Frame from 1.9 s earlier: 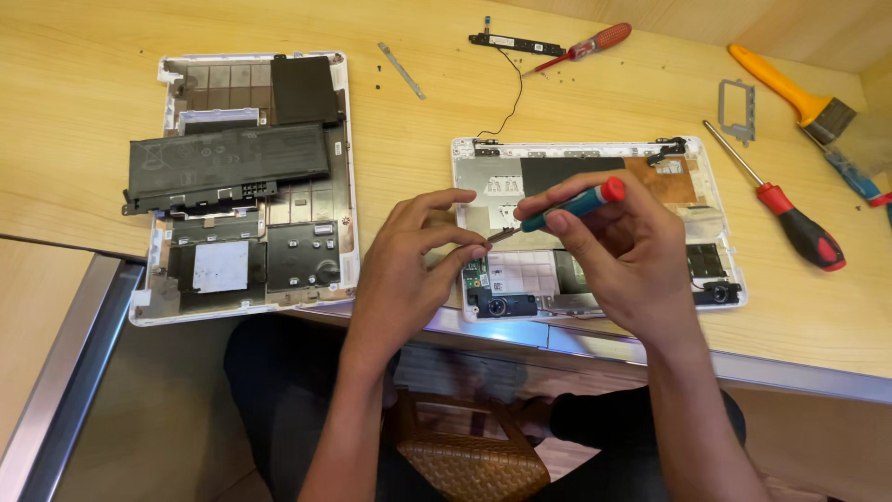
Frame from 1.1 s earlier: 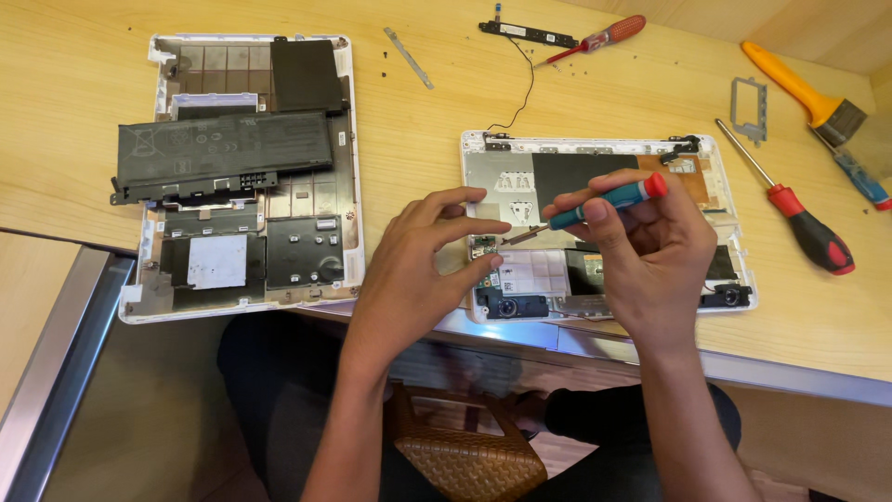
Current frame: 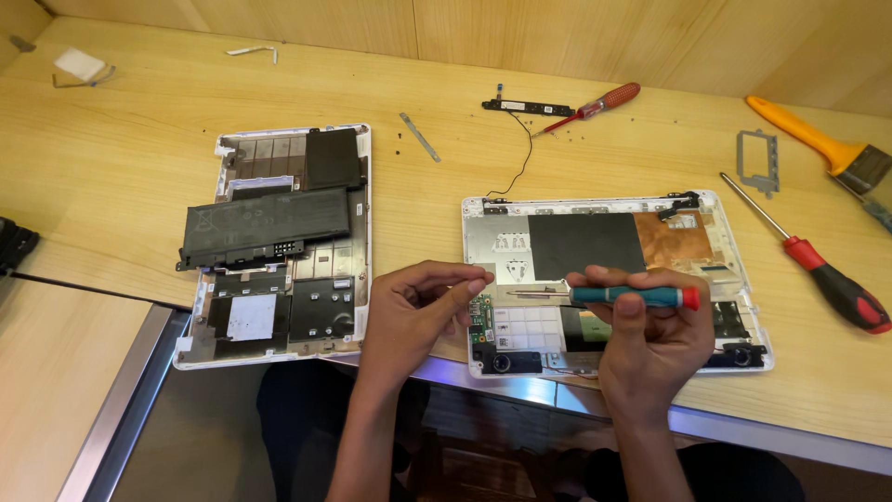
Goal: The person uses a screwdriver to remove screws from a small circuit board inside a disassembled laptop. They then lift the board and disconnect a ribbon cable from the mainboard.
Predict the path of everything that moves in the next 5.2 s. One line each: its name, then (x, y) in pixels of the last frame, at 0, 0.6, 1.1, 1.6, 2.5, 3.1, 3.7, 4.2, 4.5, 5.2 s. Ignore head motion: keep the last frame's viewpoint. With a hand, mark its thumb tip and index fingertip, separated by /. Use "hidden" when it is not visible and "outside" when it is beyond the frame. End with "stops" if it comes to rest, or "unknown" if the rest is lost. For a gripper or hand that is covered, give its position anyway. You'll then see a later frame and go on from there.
teal precision screwdriver with red cap: (605, 296) (575, 300) (571, 301) (575, 297) (574, 298) (585, 301) (585, 286) (585, 288) (588, 289) (564, 292)
left hand: (480, 283)/(484, 274) (474, 280)/(478, 269) (471, 272)/(474, 277) (474, 276)/(478, 273) (480, 278)/(484, 284) (492, 284)/(497, 289) (494, 284)/(501, 282) (481, 282)/(476, 240) (490, 293)/(482, 263) (455, 290)/(482, 273)
right hand: (626, 292)/(638, 284) (592, 310)/(608, 301) (585, 307)/(605, 300) (589, 298)/(608, 297) (582, 294)/(601, 293) (558, 297)/(574, 287) (626, 288)/(596, 278) (635, 286)/(603, 276) (627, 280)/(604, 278) (584, 287)/(568, 283)

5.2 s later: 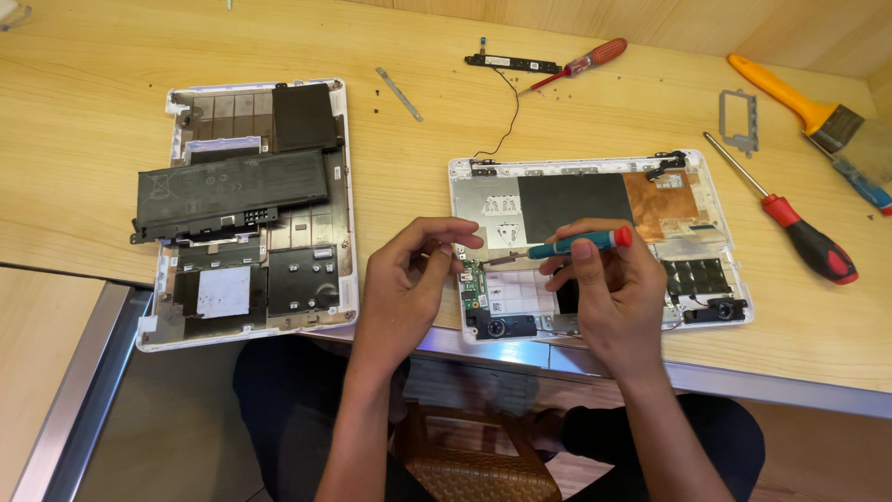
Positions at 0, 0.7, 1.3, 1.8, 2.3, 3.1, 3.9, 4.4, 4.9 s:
teal precision screwdriver with red cap: (559, 248) (556, 248) (577, 237) (570, 239) (569, 242) (569, 246) (559, 258) (570, 254) (548, 249)
left hand: (446, 249)/(475, 230) (445, 249)/(475, 234) (488, 270)/(489, 233) (479, 256)/(483, 230) (473, 250)/(476, 225) (486, 254)/(469, 224) (471, 268)/(470, 222) (471, 279)/(474, 224) (467, 281)/(478, 227)
right hand: (581, 241)/(562, 239) (579, 241)/(558, 237) (620, 224)/(585, 223) (610, 229)/(581, 224) (607, 239)/(584, 227) (588, 244)/(579, 234) (576, 252)/(565, 247) (598, 243)/(586, 242) (568, 245)/(563, 239)

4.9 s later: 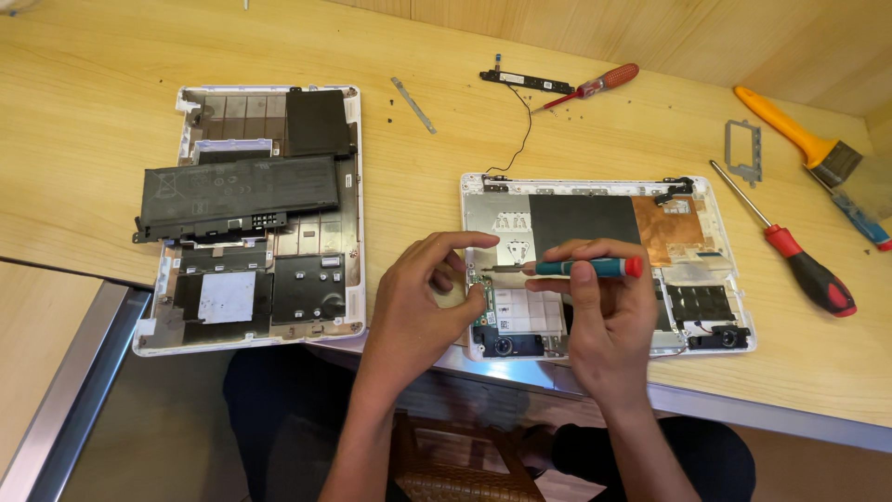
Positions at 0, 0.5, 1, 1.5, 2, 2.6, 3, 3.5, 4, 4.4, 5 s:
teal precision screwdriver with red cap: (563, 268) (573, 272) (573, 271) (576, 286) (577, 277) (590, 263) (595, 266) (593, 268) (569, 269) stops
left hand: (478, 295)/(492, 242) (475, 293)/(490, 243) (469, 291)/(487, 245) (466, 287)/(488, 247) (466, 289)/(489, 252) (496, 291)/(506, 276) (497, 289)/(505, 281) (499, 286)/(507, 279) (462, 279)/(483, 232) (471, 282)/(489, 240) (479, 310)/(500, 245)
right hand: (584, 265)/(578, 258) (591, 258)/(596, 258) (596, 269)/(593, 260) (556, 284)/(591, 282) (553, 275)/(601, 264) (581, 253)/(626, 245) (588, 252)/(633, 247) (578, 259)/(620, 254) (548, 260)/(589, 251) (549, 257)/(589, 248) (556, 254)/(594, 249)

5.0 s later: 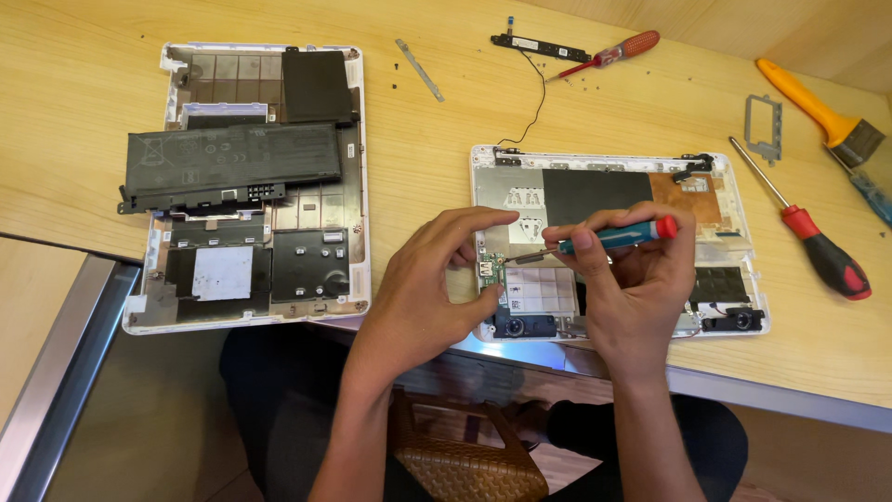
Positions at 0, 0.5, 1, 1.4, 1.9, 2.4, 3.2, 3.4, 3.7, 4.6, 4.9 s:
teal precision screwdriver with red cap: (595, 241) (587, 245) (587, 249) (564, 246) (561, 225) (549, 216) hidden hidden hidden (586, 241) (590, 243)
left hand: (493, 289)/(518, 221) (489, 289)/(517, 223) (490, 289)/(515, 225) (487, 293)/(512, 225) (570, 237)/(572, 200) (562, 206)/(580, 195) (551, 220)/(561, 203) (562, 238)/(571, 219) (579, 254)/(595, 232) (509, 287)/(519, 255) (507, 285)/(520, 254)
right hand: (579, 231)/(620, 227) (565, 237)/(616, 228) (563, 241)/(613, 235) (522, 241)/(550, 233) (519, 232)/(534, 239) (529, 234)/(536, 195) (522, 243)/(527, 223) (517, 260)/(534, 204) (529, 260)/(554, 217) (578, 247)/(591, 236) (582, 253)/(595, 242)

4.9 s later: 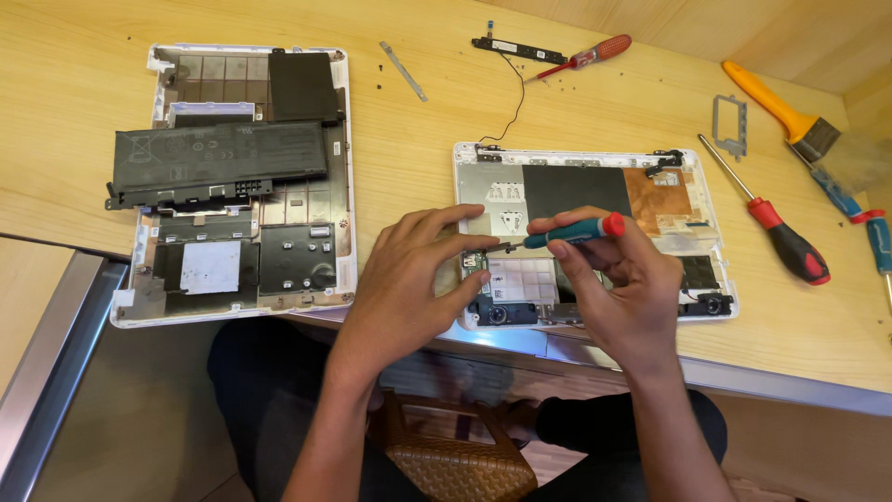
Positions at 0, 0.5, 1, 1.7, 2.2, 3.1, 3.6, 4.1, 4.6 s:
teal precision screwdriver with red cap: (562, 234) (541, 212) hidden hidden hidden hidden hidden hidden hidden
left hand: (486, 277)/(499, 247) (523, 234)/(541, 174) (577, 247)/(595, 194) (559, 245)/(567, 191) (566, 239)/(578, 200) (561, 205)/(583, 159) (559, 199)/(574, 176) (552, 207)/(564, 193) (571, 201)/(578, 187)
right hand: (555, 244)/(567, 233) (511, 226)/(534, 208) (543, 234)/(548, 222) (525, 241)/(539, 217) (526, 241)/(519, 223) (538, 210)/(549, 195) (512, 235)/(528, 156) (500, 220)/(550, 231) (531, 233)/(515, 209)

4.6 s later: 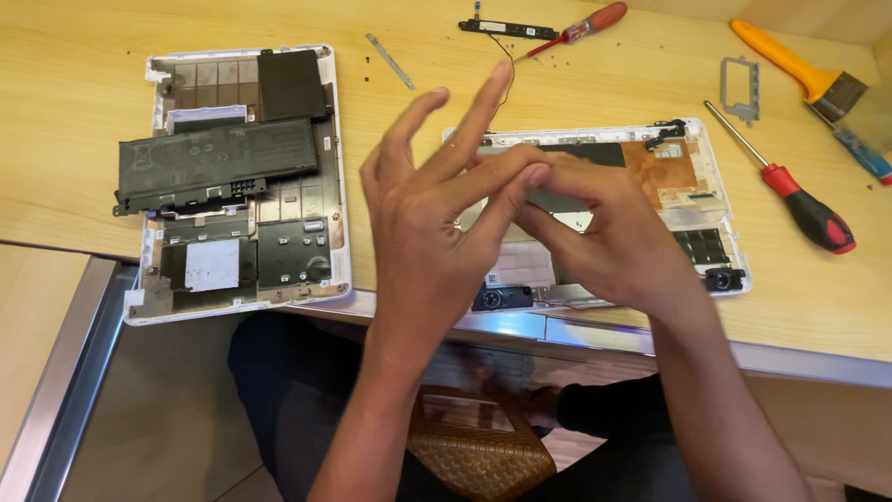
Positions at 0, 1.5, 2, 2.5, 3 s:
left hand: (539, 170)/(548, 155) (532, 192)/(552, 165) (534, 178)/(558, 166) (540, 185)/(563, 161) (587, 197)/(606, 182)
right hand: (507, 207)/(489, 183) (492, 224)/(486, 174) (484, 203)/(498, 187) (516, 208)/(489, 193) (511, 216)/(517, 232)

